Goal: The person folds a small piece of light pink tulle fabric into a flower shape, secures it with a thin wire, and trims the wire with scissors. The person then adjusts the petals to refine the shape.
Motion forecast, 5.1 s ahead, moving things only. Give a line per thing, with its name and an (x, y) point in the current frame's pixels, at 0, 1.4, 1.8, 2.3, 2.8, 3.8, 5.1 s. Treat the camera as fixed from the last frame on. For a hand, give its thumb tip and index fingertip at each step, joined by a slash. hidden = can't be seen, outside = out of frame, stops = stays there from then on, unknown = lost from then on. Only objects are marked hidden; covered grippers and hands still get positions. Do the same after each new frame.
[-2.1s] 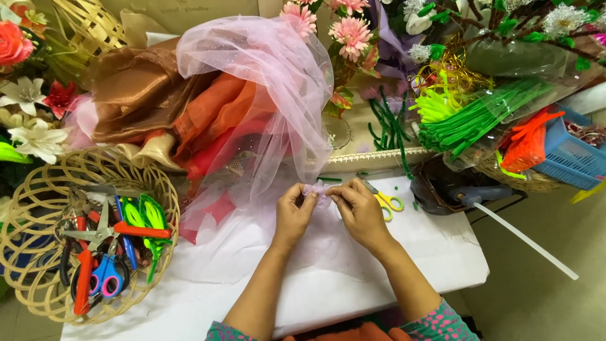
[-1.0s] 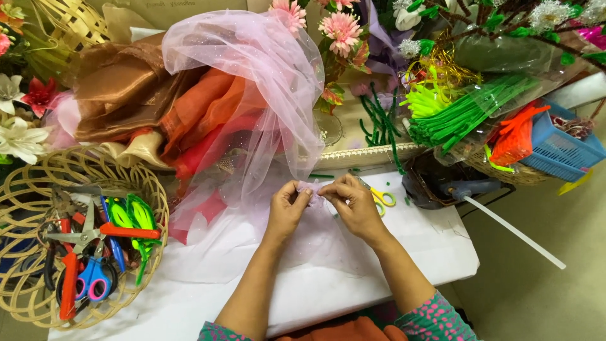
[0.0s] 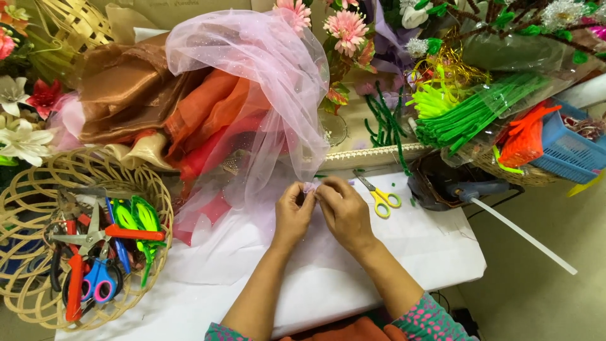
small light pink tulle flower: (311, 189) (308, 184) (316, 189) (319, 191) (320, 192) (325, 195) (302, 185)
thin white thread-like wire: hidden (365, 328) (328, 209) (323, 209) (331, 204) (332, 207) (529, 292)
left hand: (314, 192)/(312, 193) (304, 181)/(304, 187) (312, 187)/(310, 193) (318, 190)/(315, 194) (316, 190)/(315, 195) (321, 193)/(319, 196) (300, 187)/(297, 190)
right hand: (317, 195)/(317, 193) outside (341, 201)/(334, 197) (329, 198)/(330, 198) (347, 202)/(342, 200) (341, 207)/(339, 196) unknown

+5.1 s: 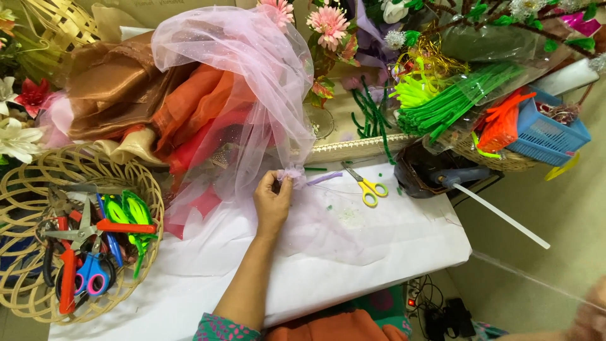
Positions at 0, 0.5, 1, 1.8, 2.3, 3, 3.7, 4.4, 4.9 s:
small light pink tulle flower: (292, 177) (292, 177) (293, 175) (297, 176) (300, 177) (305, 178) (317, 173) (316, 183) (310, 185)
yellow-handled scissors: (365, 186) (365, 186) (365, 186) (367, 186) (373, 176) (386, 168) (331, 171) (344, 172) (332, 208)
thin white thread-like wire: (507, 267) (513, 272) (487, 281) hidden hidden hidden hidden hidden hidden
left hand: (289, 179)/(287, 182) (289, 178)/(287, 180) (290, 174)/(290, 175) (289, 174)/(291, 174) (292, 176)/(295, 175) (299, 179)/(302, 178) (316, 190)/(306, 172) (311, 186)/(311, 189) (306, 182)/(305, 185)

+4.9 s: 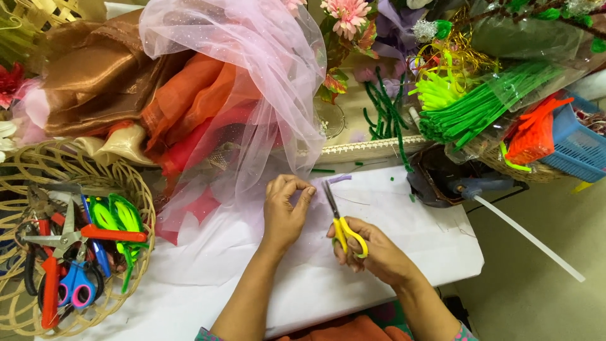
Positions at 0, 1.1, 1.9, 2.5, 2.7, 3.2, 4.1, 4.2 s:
small light pink tulle flower: (315, 192) (329, 192) (327, 196) (331, 191) (332, 192) (333, 190) (327, 188) (327, 189)
left hand: (311, 189)/(310, 192) (315, 190)/(319, 194) (317, 193)/(318, 196) (317, 190)/(321, 199) (318, 191)/(321, 199) (315, 189)/(321, 198) (309, 185)/(315, 193) (309, 185)/(315, 193)
right hand: (344, 239)/(329, 237) (339, 240)/(326, 234) (335, 221)/(320, 221) (334, 220)/(325, 221) (331, 224)/(327, 223) (336, 221)/(328, 222) (329, 226)/(326, 224) (331, 225)/(327, 226)

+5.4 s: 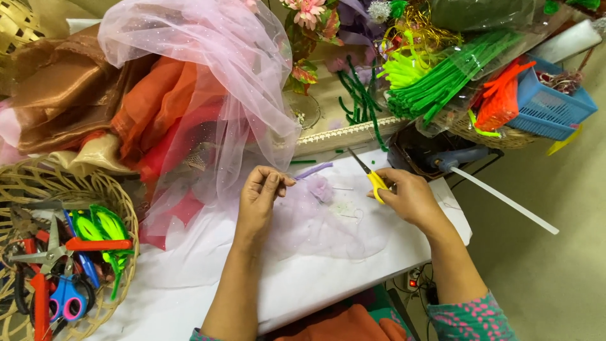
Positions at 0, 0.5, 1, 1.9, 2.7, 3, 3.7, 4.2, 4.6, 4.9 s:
small light pink tulle flower: (320, 189) (320, 189) (320, 189) (306, 177) (303, 170) (302, 174) (310, 160) (327, 150) (323, 151) (320, 158)
yellow-handled scissors: (371, 177) (360, 167) (370, 161) stops
left hand: (275, 172)/(279, 178) (289, 178)/(292, 181) (281, 176)/(277, 168) (297, 178)/(296, 181) (290, 177)/(291, 173) (299, 180)/(296, 176) (316, 174)/(314, 175) (323, 160)/(318, 168) (318, 160)/(316, 164) (316, 159)/(312, 156)
right hand: (378, 191)/(375, 173) (373, 181)/(372, 170) (334, 178)/(338, 175) (304, 177)/(295, 172) (312, 173)/(309, 160) (312, 174)/(308, 166) (320, 164)/(323, 163) (336, 157)/(333, 142) (334, 157)/(332, 143) (329, 155)/(330, 156)

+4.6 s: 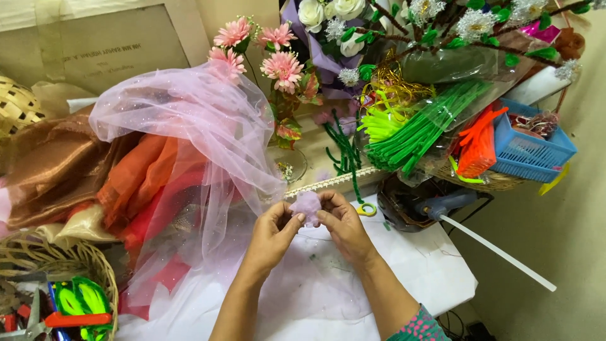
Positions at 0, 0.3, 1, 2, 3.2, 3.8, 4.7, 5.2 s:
small light pink tulle flower: (306, 207) (303, 214) (301, 216) (301, 213) (298, 215) (291, 211) (296, 215) (296, 215)
left hand: (301, 216)/(300, 220) (298, 216)/(295, 212) (295, 219)/(291, 214) (285, 213)/(283, 203) (278, 210)/(280, 210) (287, 213)/(278, 198) (295, 217)/(290, 208) (292, 216)/(286, 209)
right hand: (316, 213)/(314, 198) (312, 211)/(313, 211) (307, 217)/(308, 209) (308, 209)/(310, 207) (306, 213)/(308, 209) (310, 207)/(309, 204) (302, 214)/(305, 211) (305, 212)/(305, 208)

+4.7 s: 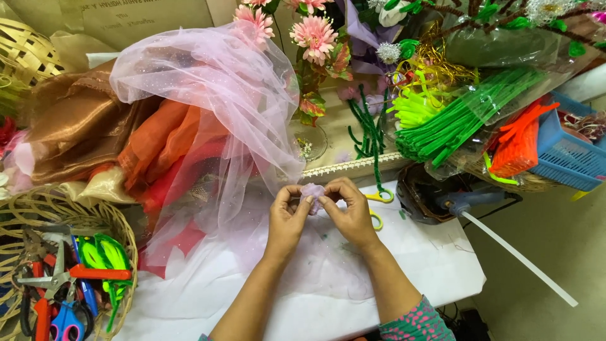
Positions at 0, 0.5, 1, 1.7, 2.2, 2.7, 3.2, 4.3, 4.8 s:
left hand: (312, 198)/(308, 189) (309, 197)/(304, 189) (305, 196)/(301, 186) (294, 188)/(307, 184) (309, 195)/(305, 184) (301, 193)/(304, 182) (309, 197)/(311, 184) (316, 202)/(308, 180) (308, 199)/(303, 179)
right hand: (320, 197)/(324, 193) (324, 195)/(324, 191) (331, 189)/(329, 185) (324, 198)/(325, 197) (325, 196)/(325, 187) (329, 194)/(325, 193) (320, 200)/(323, 195) (328, 191)/(331, 192) (326, 192)/(329, 192)

